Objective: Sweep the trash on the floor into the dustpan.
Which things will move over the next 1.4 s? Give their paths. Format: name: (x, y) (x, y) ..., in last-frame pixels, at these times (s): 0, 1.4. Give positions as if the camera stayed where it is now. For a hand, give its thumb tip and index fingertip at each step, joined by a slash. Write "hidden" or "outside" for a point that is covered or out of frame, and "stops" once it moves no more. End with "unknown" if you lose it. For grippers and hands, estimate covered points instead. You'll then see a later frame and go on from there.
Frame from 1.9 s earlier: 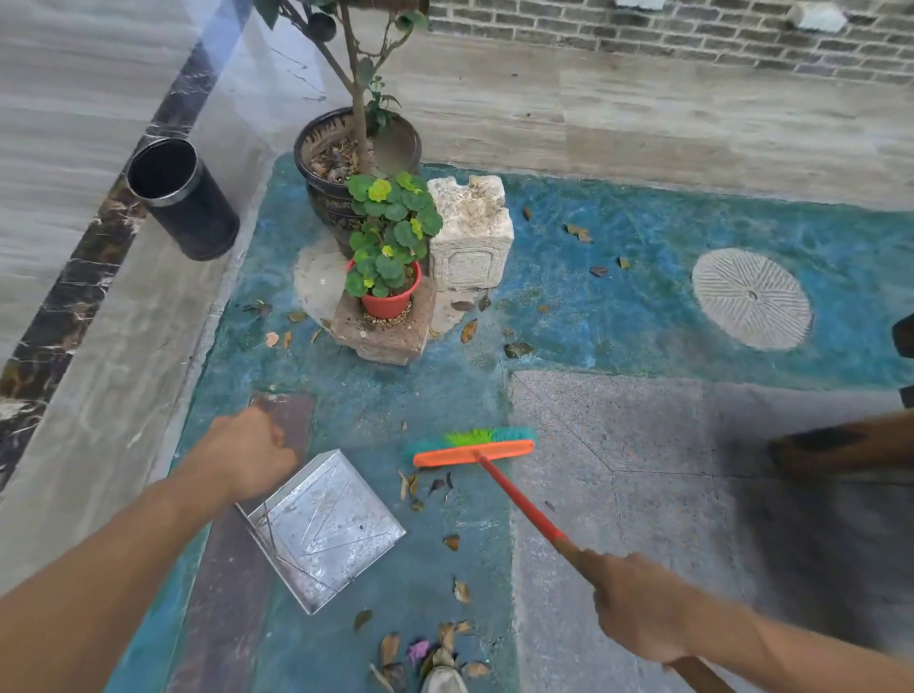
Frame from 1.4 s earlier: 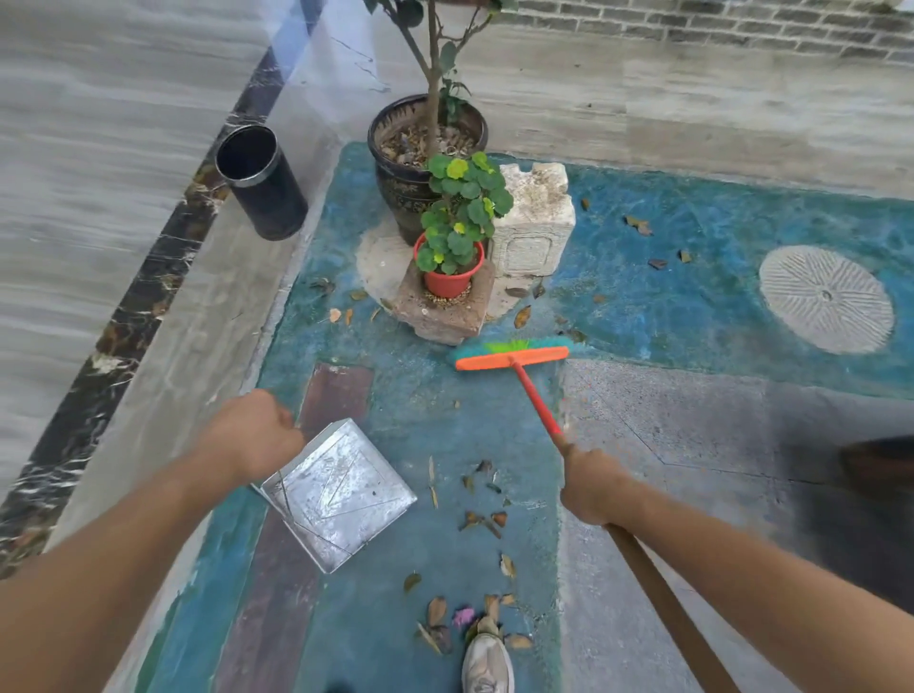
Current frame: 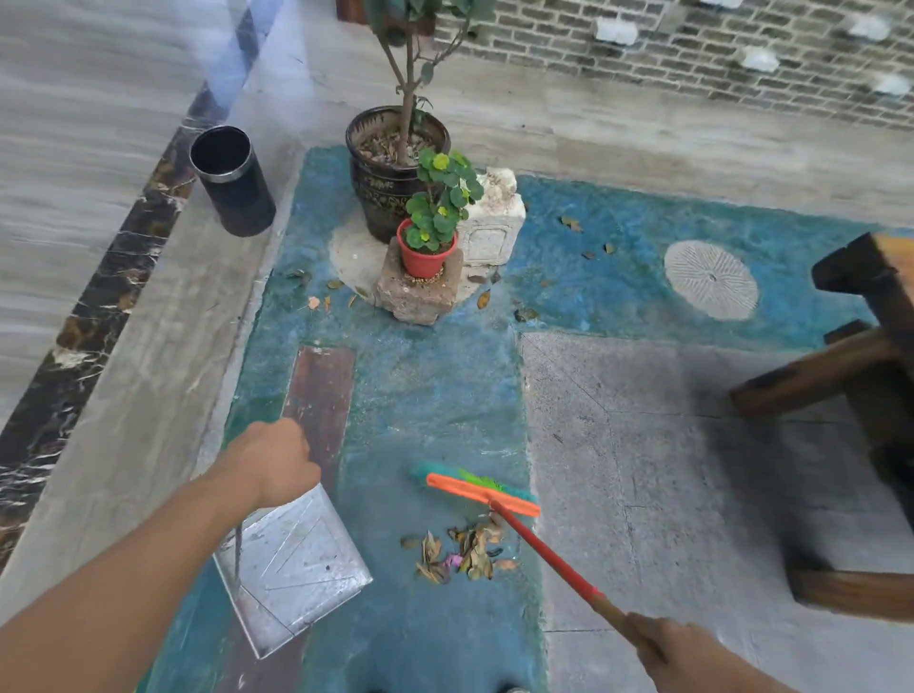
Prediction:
orange broom with wooden handle: (550, 554) (759, 169)
long-handled metal dustpan: (291, 566) (705, 176)
left hand: (293, 472)/(276, 480) (684, 128)/(683, 120)
right hand: (628, 634)/(597, 608) (778, 201)/(774, 207)

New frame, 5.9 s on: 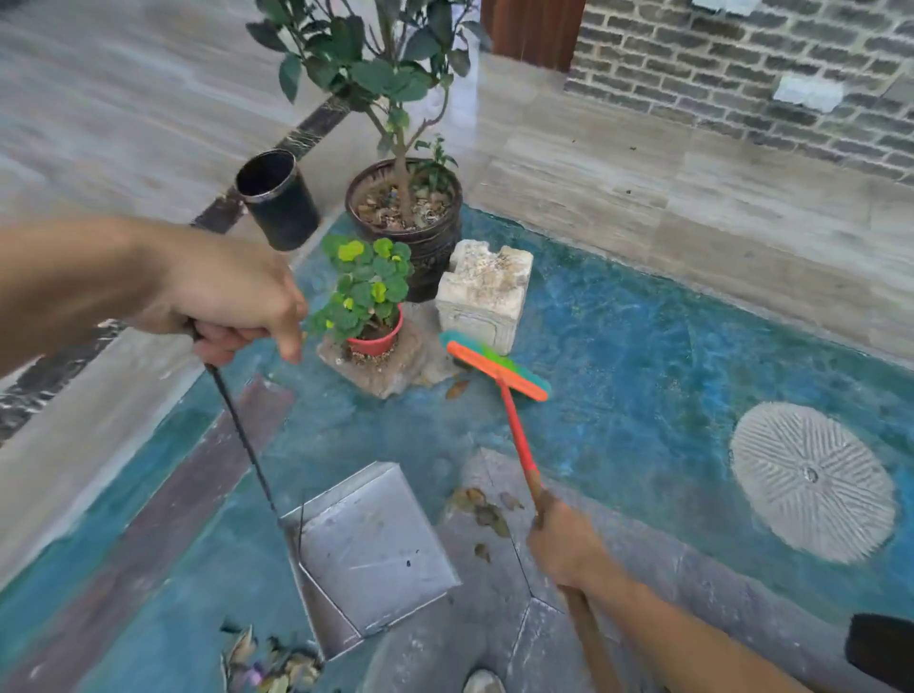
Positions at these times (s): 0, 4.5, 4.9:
orange broom with wooden handle: (526, 457) outside outside
long-handled metal dustpan: (366, 557) (109, 486) (74, 493)
left hand: (287, 364)/(258, 304) (113, 400)/(59, 395) (95, 418)/(29, 410)
right hand: (537, 524)/(535, 486) outside outside

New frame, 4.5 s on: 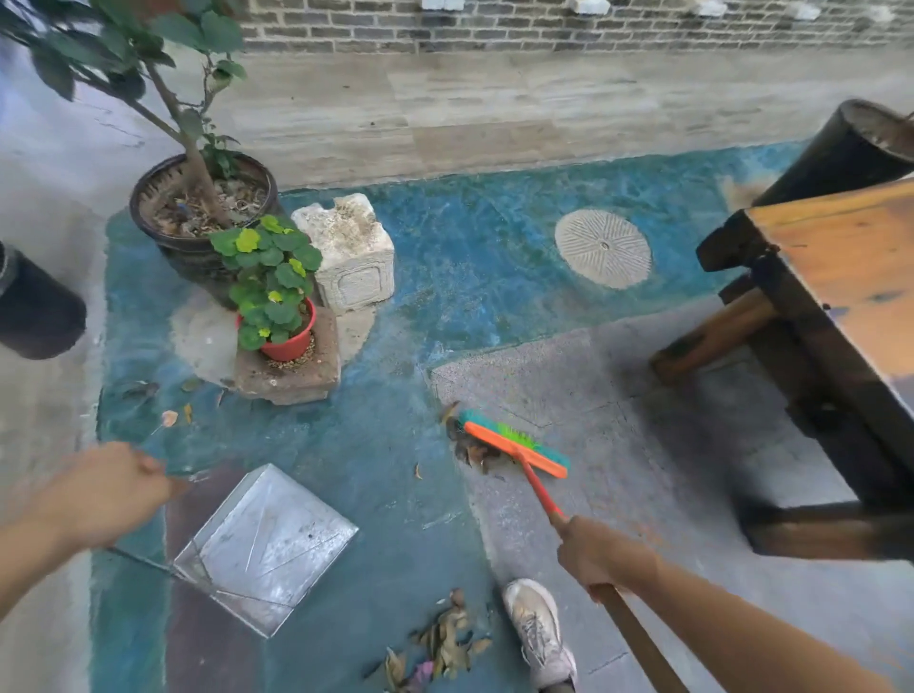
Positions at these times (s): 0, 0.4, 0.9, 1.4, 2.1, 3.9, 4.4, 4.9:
orange broom with wooden handle: (548, 503) (557, 618) outside (569, 616) (459, 673) (441, 661) outside outside
long-handled metal dustpan: (266, 549) (238, 584) (254, 684) outside outside outside outside outside
left hand: (185, 486)/(128, 518) (179, 519)/(113, 553) (165, 591)/(94, 654) (156, 662)/outside (52, 669)/outside (97, 679)/outside outside outside
right hand: (577, 556)/(566, 534) outside outside (622, 673)/(615, 680) outside/(481, 675) outside/(475, 690) outside unknown

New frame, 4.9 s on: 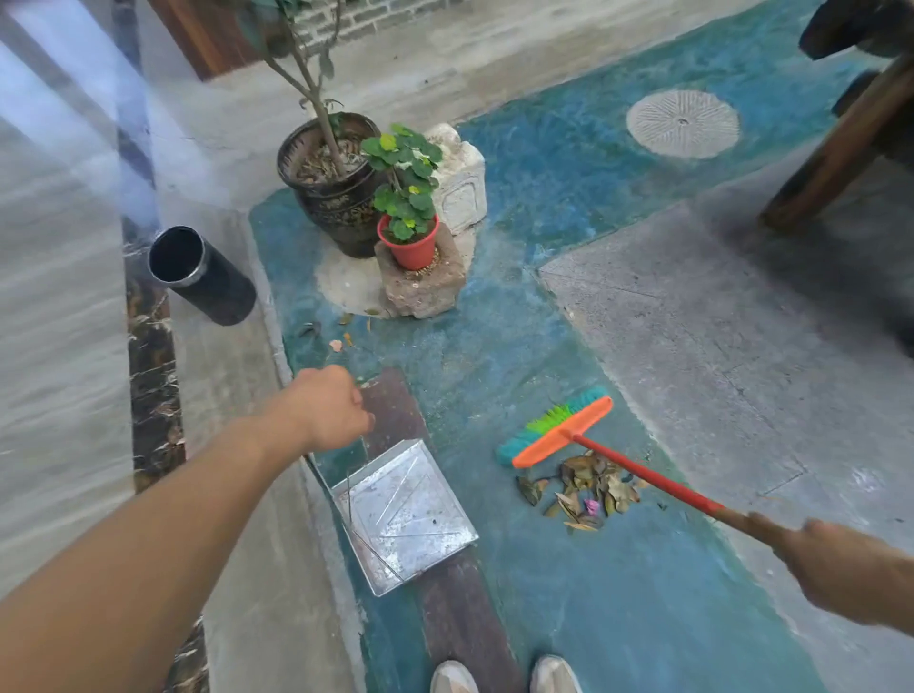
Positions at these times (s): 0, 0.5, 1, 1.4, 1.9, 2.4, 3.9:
orange broom with wooden handle: (620, 455) (541, 431) (254, 357) (262, 353) (305, 344) (317, 347) (515, 370)
long-handled metal dustpan: (403, 516) (287, 503) (85, 443) (55, 437) (78, 454) (128, 440) (265, 427)
left hand: (362, 416)/(329, 426) (237, 416)/(201, 432) (55, 365)/(11, 384) (24, 404)/outside (25, 403)/outside (66, 390)/(21, 405) (228, 379)/(190, 393)

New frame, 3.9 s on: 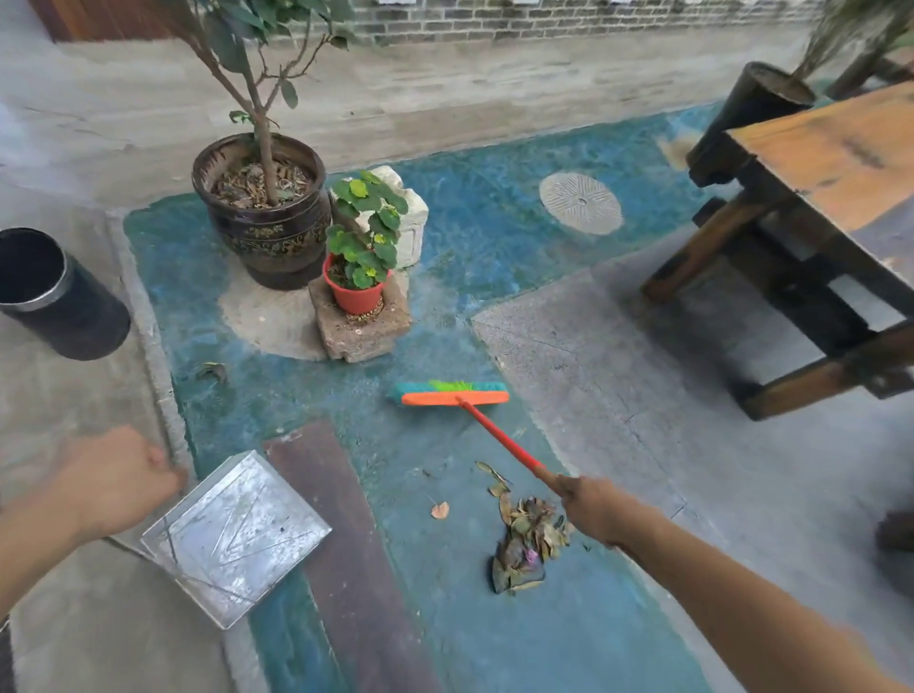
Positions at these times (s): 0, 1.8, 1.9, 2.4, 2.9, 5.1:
orange broom with wooden handle: (510, 444) (302, 464) (222, 434) (153, 363) (182, 337) (658, 445)
long-handled metal dustpan: (236, 537) outside outside outside outside (404, 372)
left hand: (181, 476)/(127, 503) outside outside outside outside (378, 302)/(361, 302)
right hand: (570, 494)/(551, 479) (396, 511)/(373, 494) (304, 469)/(287, 452) (230, 389)/(192, 369) (244, 356)/(229, 348) (727, 525)/(708, 499)

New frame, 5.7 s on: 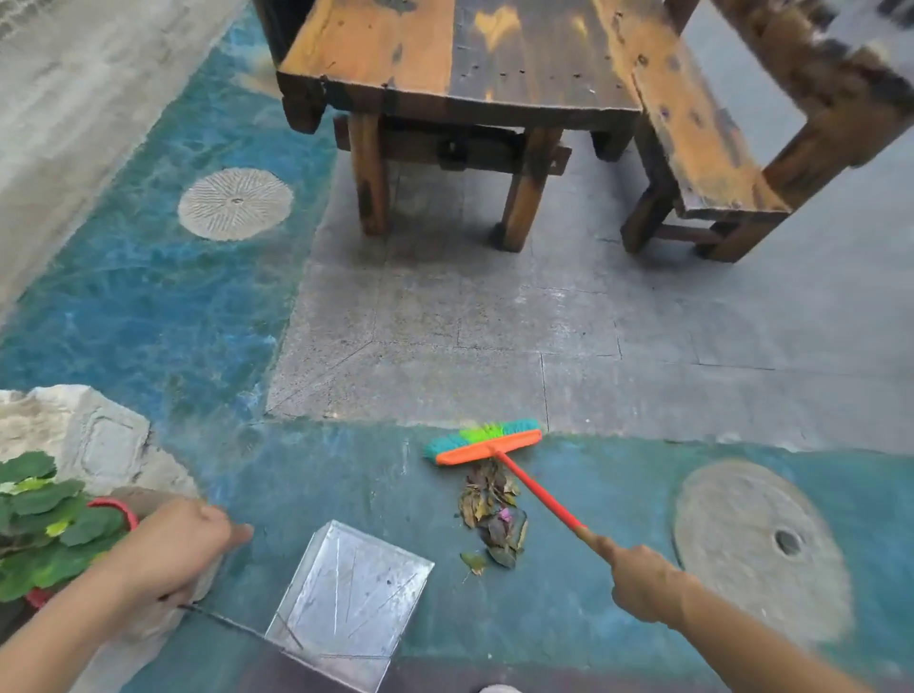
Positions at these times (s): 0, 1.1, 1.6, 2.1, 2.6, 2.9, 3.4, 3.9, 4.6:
orange broom with wooden handle: (546, 497) (561, 642) (434, 618) (417, 678) outside outside outside (447, 610) outside
long-handled metal dustpan: (350, 606) (378, 590) (370, 583) (364, 610) (390, 634) (388, 674) (381, 691) (341, 662) (335, 654)
pile of dry leaves: (493, 514) (501, 560) (485, 575) (406, 624) (427, 648) (424, 675) (392, 656) (347, 637) (333, 638)
left hand: (232, 532)/(205, 551) (371, 546)/(339, 539) (429, 519)/(402, 516) (446, 550)/(415, 549) (421, 576)/(391, 569) (436, 614)/(399, 619) (416, 616)/(377, 626) (370, 579)/(336, 597) (403, 568)/(370, 590)
right hand: (625, 577)/(589, 526) outside outside outside outside outside outside outside/(443, 684) outside

